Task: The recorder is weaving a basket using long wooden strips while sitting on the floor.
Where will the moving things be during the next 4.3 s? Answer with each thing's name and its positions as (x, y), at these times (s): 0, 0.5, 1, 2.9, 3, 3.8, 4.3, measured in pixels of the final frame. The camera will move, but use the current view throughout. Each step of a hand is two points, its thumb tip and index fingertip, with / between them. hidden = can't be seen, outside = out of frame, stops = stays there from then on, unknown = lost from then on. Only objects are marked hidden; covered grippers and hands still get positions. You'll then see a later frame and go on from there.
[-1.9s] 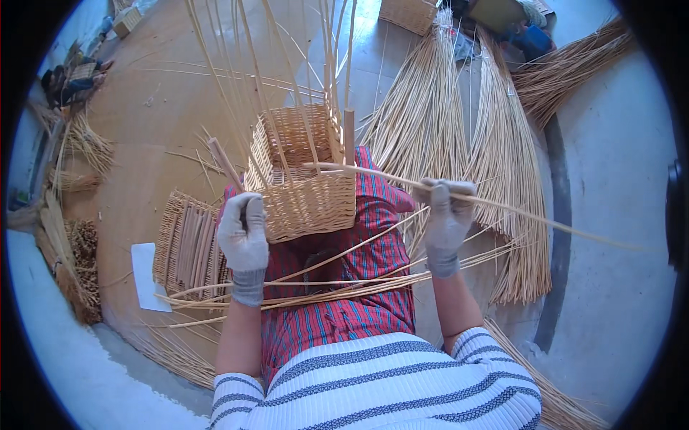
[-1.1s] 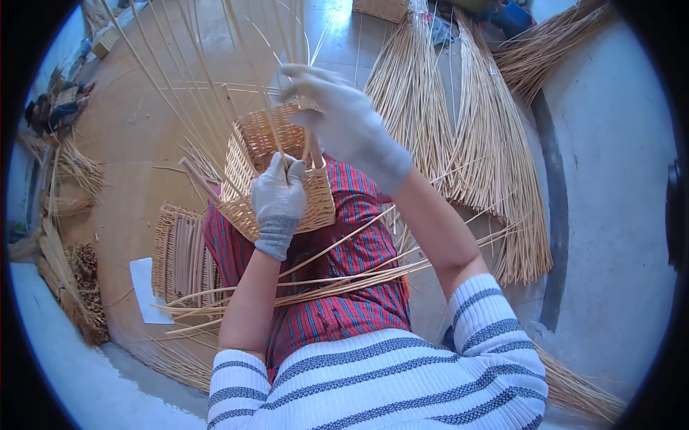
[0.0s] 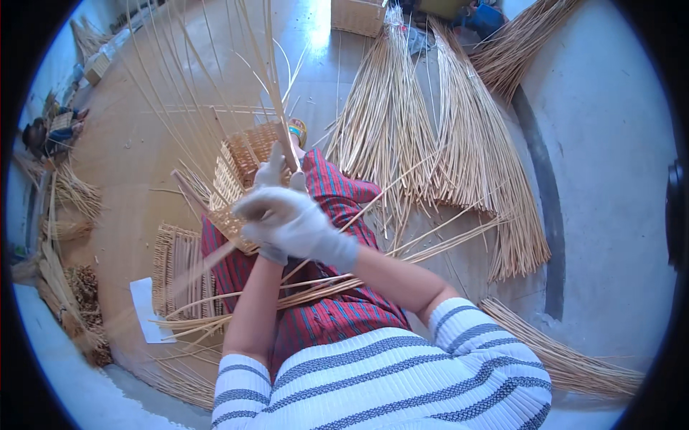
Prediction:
woven wicker basket: (253, 183) (269, 190) (265, 186) (269, 185) (268, 185) (266, 193) (266, 193)
long wicker strip: (210, 261) (251, 171) hidden hidden hidden hidden hidden
long wicker strip: (350, 224) (350, 224) (319, 250) (197, 54) (200, 57) (387, 120) (387, 120)
long wicker strip: hidden hidden hidden hidden hidden (289, 285) (261, 277)
left hand: (285, 180)/(258, 153) (244, 129)/(248, 132) (294, 273)/(287, 265) (264, 174)/(269, 185) (264, 171)/(269, 184) (242, 283)/(237, 267) (221, 275)/(218, 273)
right hand: (255, 213)/(249, 191) (279, 177)/(292, 155) (293, 172)/(301, 162) (220, 86)/(208, 56) (213, 87)/(205, 55) (325, 281)/(321, 267) (310, 294)/(310, 291)

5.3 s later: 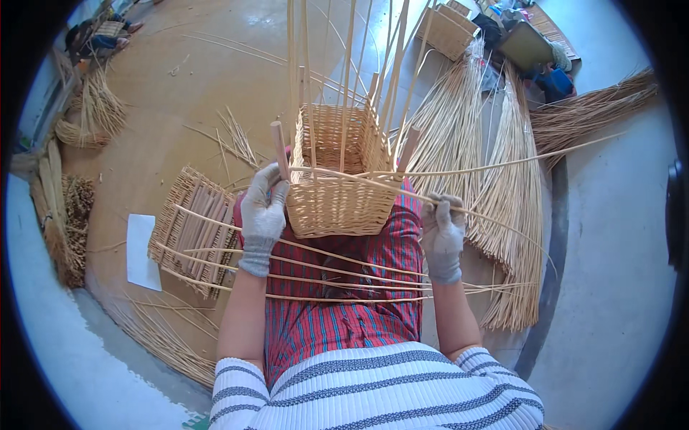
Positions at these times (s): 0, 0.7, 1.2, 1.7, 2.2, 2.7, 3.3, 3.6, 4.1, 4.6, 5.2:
long wicker strip: (420, 197) (464, 181) (345, 71) (475, 177) (451, 163) (444, 88) (475, 130) stops
long wicker strip: (318, 250) (318, 250) (318, 250) (318, 250) (318, 250) (318, 250) (336, 220) (322, 255) (335, 346) (357, 330) (432, 182)
left hand: (286, 182)/(281, 162) (327, 179)/(327, 164) (323, 167)/(322, 177) (324, 160)/(324, 163) (360, 154)/(358, 160) (361, 156)/(355, 170) (230, 231)/(234, 222) (242, 196)/(237, 178) (292, 194)/(273, 166) (256, 125)/(292, 149) (303, 188)/(298, 171)
right hand: (447, 205)/(445, 198) (429, 184)/(428, 181) (327, 70)/(340, 50) (421, 185)/(400, 186) (442, 160)/(444, 174) (429, 88)/(442, 78) (405, 226)/(413, 221) (315, 273)/(299, 244) (268, 299)/(261, 270) (295, 280)/(303, 278) (371, 181)/(377, 174)

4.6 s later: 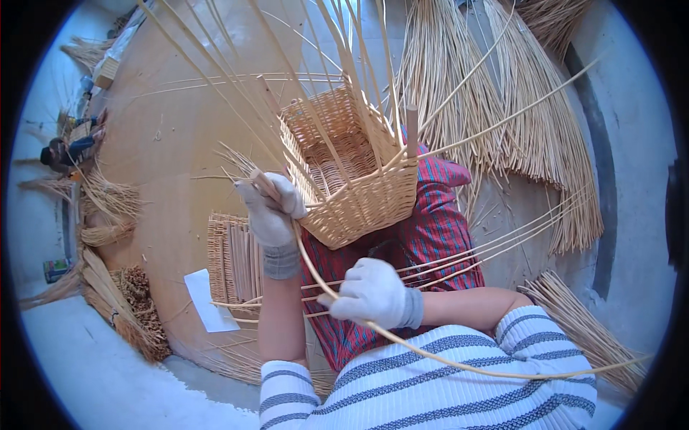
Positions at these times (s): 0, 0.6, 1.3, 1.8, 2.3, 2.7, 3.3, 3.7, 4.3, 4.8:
woven wicker basket: (347, 170) (340, 170) (340, 178) (348, 175) (338, 167) (344, 167) (338, 167) (325, 163) (327, 174) (327, 174)
long wicker strip: (404, 343) (443, 152) (514, 130) (489, 139) (436, 152) hidden hidden hidden hidden hidden
long wicker strip: (420, 266) (420, 266) (420, 266) (420, 266) (420, 266) (420, 266) (420, 266) (420, 266) (440, 231) (521, 141)
left hand: (232, 178)/(279, 181) (311, 208)/(298, 194) (317, 191)/(297, 190) (303, 182)/(296, 177) (343, 164)/(340, 170) (244, 188)/(263, 167) (416, 122)/(429, 116) (397, 110)/(417, 91) (363, 233)/(364, 221) (344, 197)/(348, 197)
right hand: (336, 306)/(342, 303) (377, 173)/(381, 161) (386, 170)/(380, 163) (441, 147)/(449, 138) (456, 139)/(453, 117) (371, 217)/(398, 193) (414, 132)/(402, 117) (416, 132)/(401, 127) (417, 234)/(425, 226) (472, 129)/(467, 127)

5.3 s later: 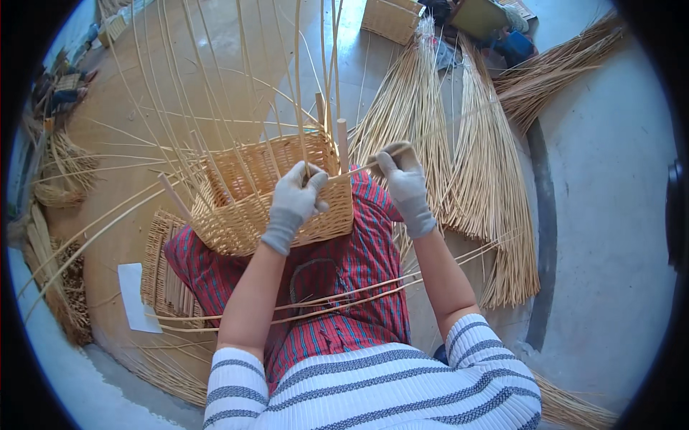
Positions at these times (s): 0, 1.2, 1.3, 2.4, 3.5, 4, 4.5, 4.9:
long wicker strip: (415, 147) (218, 238) (223, 239) hidden hidden hidden hidden hidden
long wicker strip: (339, 296) (339, 296) (339, 296) (339, 296) (321, 237) (406, 185) (405, 189) (415, 179)
left hand: (326, 173)/(325, 175) (320, 179)/(313, 157) (326, 180)/(314, 154) (258, 294)/(254, 282) (282, 263)/(274, 259) (259, 212)/(249, 198) (269, 213)/(254, 185) (307, 192)/(303, 190)
right hand: (380, 154)/(383, 154) (309, 203)/(304, 186) (305, 209)/(301, 185) (346, 169)/(356, 161) (290, 304)/(285, 314) (403, 186)/(402, 182) (381, 186)/(381, 189) (369, 182)/(371, 185)

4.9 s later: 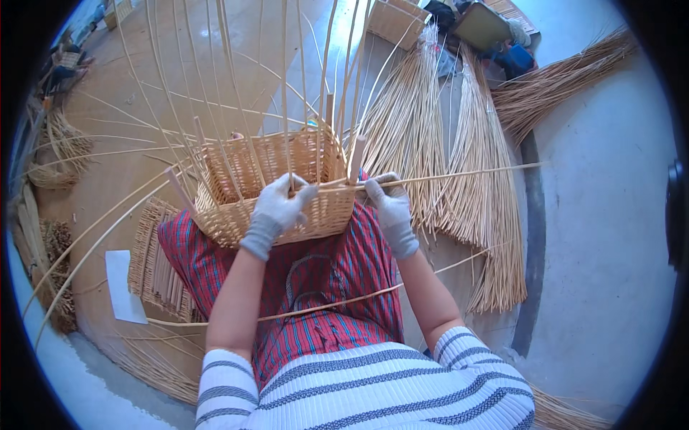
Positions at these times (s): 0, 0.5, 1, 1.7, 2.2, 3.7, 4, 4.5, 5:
woven wicker basket: (276, 188) (262, 193) (281, 192) (277, 192) (277, 190) (282, 185) (293, 188) (290, 192) (314, 196)
long wicker strip: (415, 180) (329, 123) (443, 187) stops
long wicker strip: (339, 303) (339, 303) (339, 271) (396, 196) (425, 177) (351, 82) (423, 163) (428, 161) (296, 204)
left hand: (308, 186)/(303, 184) (305, 179)/(300, 190) (271, 224)/(277, 207) (234, 202)/(230, 190) (261, 186)/(253, 176) (325, 174)/(322, 184) (320, 184)/(313, 170) (345, 189)/(338, 150) (242, 174)/(256, 170)
right hand: (369, 180)/(371, 183) (322, 147)/(353, 103) (337, 271)/(333, 263) (402, 191)/(403, 188) (379, 179)/(382, 177) (357, 112)/(359, 89) (431, 152)/(447, 137) (428, 148)/(433, 128) (331, 170)/(348, 147)

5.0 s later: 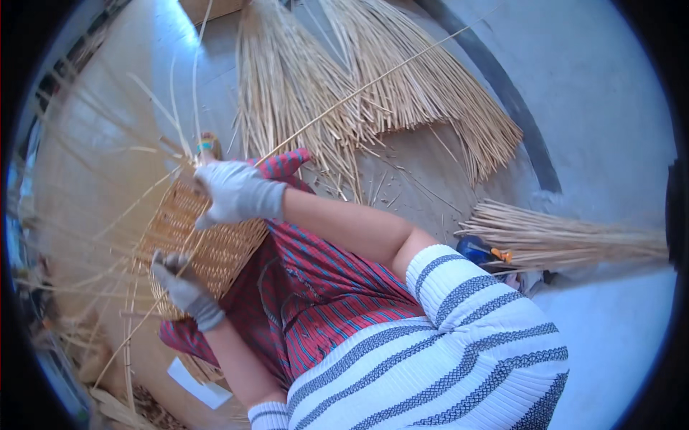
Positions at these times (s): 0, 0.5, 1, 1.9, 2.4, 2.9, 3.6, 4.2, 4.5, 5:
long wicker strip: (183, 269) (188, 158) (191, 239) hidden hidden hidden hidden hidden hidden hidden
left hand: (154, 266)/(163, 251) (173, 123)/(148, 106) (192, 269)/(170, 257) (178, 296)/(161, 278) (177, 284)/(159, 279) (176, 283)/(157, 280) (177, 283)/(159, 276) (174, 298)/(156, 283) stops
right hand: (194, 209)/(194, 173) (193, 185)/(200, 173) (196, 200)/(196, 183) (333, 121)/(337, 117) (329, 127)/(334, 126) (313, 139)/(317, 135) (323, 139)/(332, 123) (336, 130)/(336, 128) (329, 139)/(332, 125) (336, 135)/(338, 119)

